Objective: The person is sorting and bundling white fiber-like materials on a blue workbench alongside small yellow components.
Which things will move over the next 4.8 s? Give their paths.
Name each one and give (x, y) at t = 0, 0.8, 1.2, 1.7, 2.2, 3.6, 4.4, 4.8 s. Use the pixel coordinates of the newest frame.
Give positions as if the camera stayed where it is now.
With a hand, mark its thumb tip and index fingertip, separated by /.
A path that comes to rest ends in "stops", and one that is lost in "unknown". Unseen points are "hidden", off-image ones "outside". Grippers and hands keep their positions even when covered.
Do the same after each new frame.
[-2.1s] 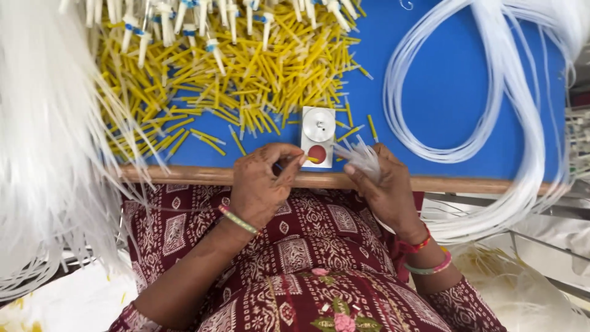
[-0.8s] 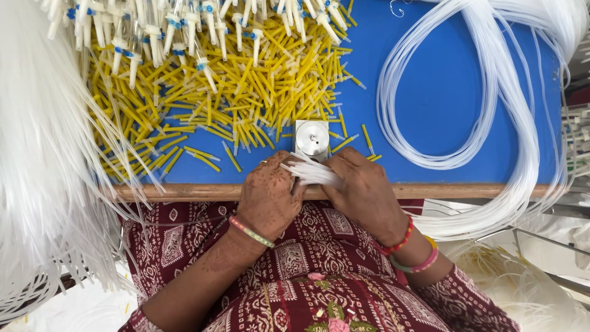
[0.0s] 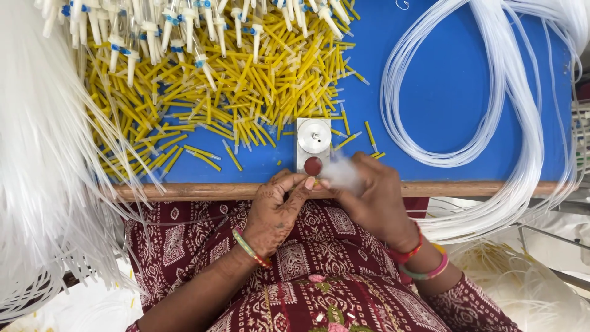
bundle of white tubes: (343, 174) (340, 175) (357, 188) (357, 169) (319, 168) (348, 184) (348, 177) (368, 171)
yellow connector sleeve: (316, 184) (288, 195) (274, 200) hidden hidden hidden hidden hidden
yellow connector sleeve: (232, 156) (232, 156) (232, 156) (222, 143) hidden (322, 191) (288, 200) (271, 204)
left hand: (312, 184)/(319, 187) (310, 183)/(322, 187) (268, 188)/(259, 190) (235, 151)/(221, 138) (307, 177)/(298, 174) (318, 189)/(323, 189) (315, 192)/(320, 203) (226, 195)/(227, 191)
right hand: (325, 187)/(329, 181) (328, 186)/(327, 173) (339, 203)/(334, 196) (341, 178)/(346, 173) (330, 180)/(337, 166) (331, 194)/(336, 187) (326, 194)/(331, 185) (348, 186)/(341, 184)

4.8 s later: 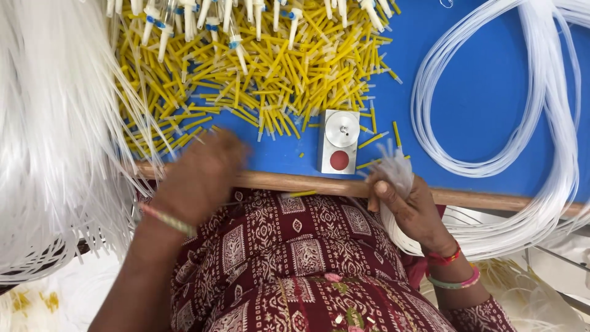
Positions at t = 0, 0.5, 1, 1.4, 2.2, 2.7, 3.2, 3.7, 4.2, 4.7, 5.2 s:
bundle of white tubes: (396, 172) (408, 171) (366, 164) (401, 173) (370, 178) (361, 174) (387, 176) (365, 163) (402, 171) (373, 186) (391, 187)
yellow connector sleeve: hidden hidden hidden (361, 181) hidden hidden (296, 188) hidden hidden hidden hidden
yellow connector sleeve: (242, 143) (242, 143) (242, 143) (242, 143) (242, 143) (242, 143) (242, 131) (301, 158) (349, 181) (345, 185) (354, 184)
left hand: (250, 180)/(251, 176) (240, 145)/(240, 129) (345, 168)/(345, 161) (348, 181)/(357, 178) (348, 177)/(354, 184) (343, 175)/(352, 178) (242, 143)/(235, 135) (340, 165)/(337, 158) (340, 178)/(349, 178) (342, 182)/(347, 182) (344, 181)/(352, 190)
right hand: (374, 185)/(367, 182) (380, 177)/(383, 169) (374, 179)/(382, 167) (372, 186)/(374, 178) (360, 185)/(366, 177) (360, 186)/(360, 171) (364, 191)/(361, 179) (368, 176)/(375, 164) (365, 183)/(369, 177) (357, 190)/(365, 188) (360, 189)/(363, 179)

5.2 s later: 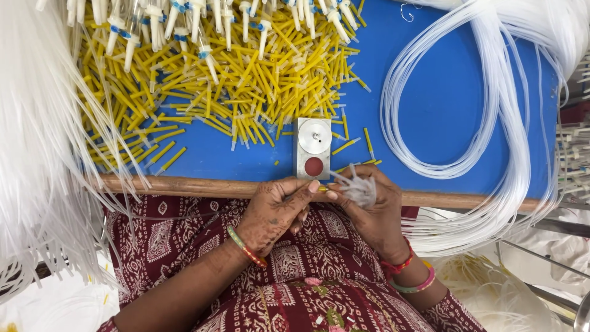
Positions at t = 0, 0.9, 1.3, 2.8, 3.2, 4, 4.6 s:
bundle of white tubes: (360, 189) (373, 200) (370, 194) (368, 180) (361, 170) (339, 193) (351, 194)
yellow connector sleeve: (323, 188) hidden hidden (319, 179) (324, 187) (315, 195) (268, 206)
right hand: (330, 193)/(332, 183) (351, 203)/(350, 199) (352, 203)/(350, 195) (342, 192)/(345, 180) (333, 191)/(331, 187) (329, 201)/(329, 186) (337, 208)/(332, 199)

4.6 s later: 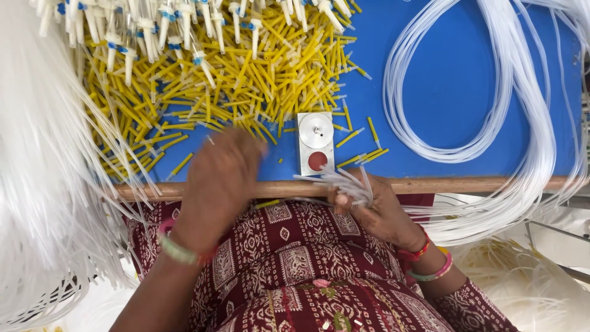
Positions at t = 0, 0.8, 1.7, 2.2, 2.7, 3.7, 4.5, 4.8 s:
bundle of white tubes: (351, 186) (367, 163) (340, 162) (367, 166) (353, 172) (357, 182) (340, 191) (422, 184)
yellow connector sleeve: hidden (291, 158) (302, 153) (327, 175) (318, 185) hidden hidden hidden
left hand: (268, 170)/(256, 168) (282, 161)/(276, 155) (297, 166)/(303, 152) (318, 178)/(330, 182) (323, 184)/(331, 186) (321, 186)/(330, 186) (312, 190)/(320, 197) (297, 228)/(280, 197)
right hand: (338, 201)/(333, 193) (347, 174)/(348, 163) (346, 175)/(345, 150) (342, 179)/(342, 169) (333, 189)/(339, 185) (331, 192)/(335, 179) (329, 197)/(331, 186) (377, 186)/(368, 193)

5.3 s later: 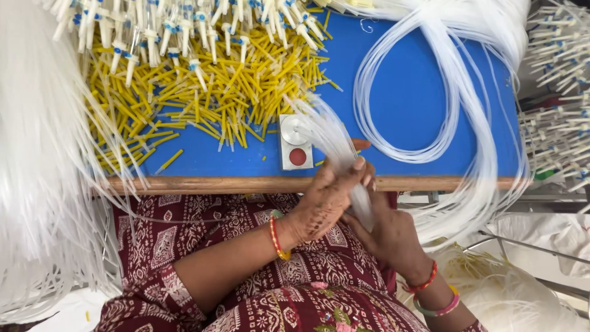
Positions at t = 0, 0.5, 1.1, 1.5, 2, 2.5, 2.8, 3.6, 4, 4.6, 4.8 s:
bundle of white tubes: (343, 157) (364, 175) (367, 227) (351, 178) (365, 165) (335, 165) (316, 161) (327, 180) (340, 172) (349, 173) (332, 169)
yellow connector sleeve: hidden hidden hidden hidden hidden (287, 162) (291, 167) (301, 177) (306, 182) (271, 199) (271, 199)
left hand: (357, 165)/(367, 152) (382, 192)/(396, 181) (388, 206)/(406, 187) (360, 199)/(360, 178) (250, 148)/(247, 134) (287, 173)/(289, 163) (289, 170)/(292, 160) (303, 183)/(310, 183) (302, 182)/(308, 181) (280, 195)/(271, 188) (269, 136)/(261, 140)
right hand: (349, 224)/(377, 179) (396, 165)/(393, 153) (358, 214)/(341, 185) (344, 220)/(336, 160) (347, 184)/(340, 172) (328, 172)/(332, 165) (320, 172)/(323, 159) (313, 183)/(318, 180) (313, 182)/(318, 178) (333, 185)/(328, 180) (322, 184)/(320, 170)

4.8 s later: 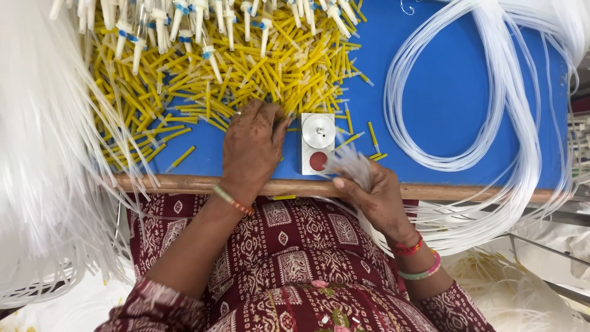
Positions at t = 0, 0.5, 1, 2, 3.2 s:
bundle of white tubes: (353, 167) (377, 160) (331, 160) (352, 170) (350, 176)
yellow connector sleeve: hidden (269, 122) (287, 140) (323, 175) hidden
left hand: (289, 126)/(280, 129) (270, 132)/(266, 128) (308, 167)/(309, 161) (320, 178)/(323, 174) (310, 175)/(313, 186)
right hand: (340, 182)/(339, 166) (351, 168)/(354, 162) (339, 173)/(341, 159) (331, 180)/(337, 172) (334, 181)/(335, 171)

